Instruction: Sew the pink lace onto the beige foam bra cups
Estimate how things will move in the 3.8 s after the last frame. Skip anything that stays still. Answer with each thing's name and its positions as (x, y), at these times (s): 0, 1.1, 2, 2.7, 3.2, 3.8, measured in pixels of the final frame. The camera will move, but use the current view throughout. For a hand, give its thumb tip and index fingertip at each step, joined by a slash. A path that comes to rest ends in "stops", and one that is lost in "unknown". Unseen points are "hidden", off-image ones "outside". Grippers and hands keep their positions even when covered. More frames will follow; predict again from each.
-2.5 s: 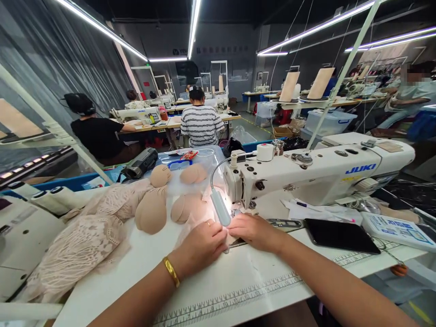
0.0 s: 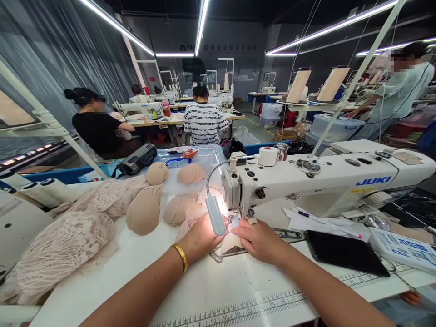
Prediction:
pink lace-covered bra cup: (221, 238) (179, 306) (200, 321) (199, 314) (201, 315) (200, 311)
left hand: (226, 230)/(229, 231) (164, 307)/(178, 283) (181, 294)/(191, 281) (183, 296)/(190, 278) (185, 286)/(191, 278) (190, 280)/(195, 272)
right hand: (246, 236)/(242, 244) outside/(205, 285) (230, 299)/(228, 260) (220, 315)/(229, 259) (219, 313)/(229, 258) outside/(228, 257)

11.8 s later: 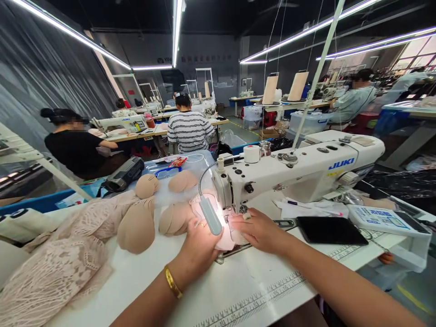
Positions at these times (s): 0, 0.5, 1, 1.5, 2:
pink lace-covered bra cup: (221, 232) (229, 235) (231, 233) stops

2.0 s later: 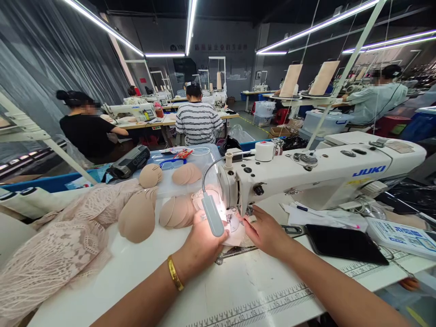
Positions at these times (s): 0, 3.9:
pink lace-covered bra cup: (233, 233) (189, 224)
left hand: (220, 236)/(228, 237) (234, 224)/(231, 222)
right hand: (249, 223)/(237, 221) (242, 229)/(236, 233)

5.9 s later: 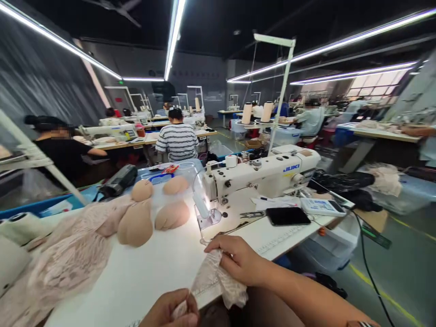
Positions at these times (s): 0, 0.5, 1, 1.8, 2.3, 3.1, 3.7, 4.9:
pink lace piece: (219, 275) (193, 266) (192, 255) (208, 257) (198, 277) (201, 268) (203, 270) (195, 247)
pink lace piece: (181, 311) (181, 310) (159, 305) (116, 280) stops
beige foam bra cup: (135, 224) (135, 224) (135, 224) (135, 224) (135, 224) (136, 219) (186, 267) hidden
metal thread snips: (252, 214) (225, 235) (221, 237) (258, 219) stops
left hand: (193, 309)/(193, 314) (197, 260)/(205, 252) (163, 254)/(168, 248) (192, 255)/(193, 260) (191, 259)/(184, 261) (143, 227)/(135, 220) (192, 281)/(199, 264) (200, 244)/(202, 248)
right hand: (216, 254)/(205, 253) (235, 230)/(233, 232) (226, 236)/(231, 242) (212, 247)/(210, 238) (205, 247)/(209, 255) (205, 233)/(209, 239) (203, 245)/(203, 244) (219, 228)/(212, 236)

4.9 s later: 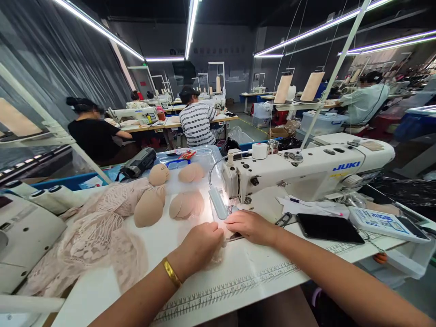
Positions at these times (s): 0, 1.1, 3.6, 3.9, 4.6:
pink lace piece: (208, 243) (204, 233) (202, 275) (209, 278) (211, 292)
beige foam bra cup: hidden hidden (207, 300) (218, 297) (220, 319)
left hand: (213, 240)/(215, 246) (226, 227)/(226, 234) (166, 261)/(204, 251) (184, 278)/(209, 260) (219, 281)/(221, 259)
right hand: (235, 226)/(228, 234) (242, 226)/(234, 229) (231, 279)/(234, 244) (241, 270)/(242, 245) (233, 287)/(224, 265)

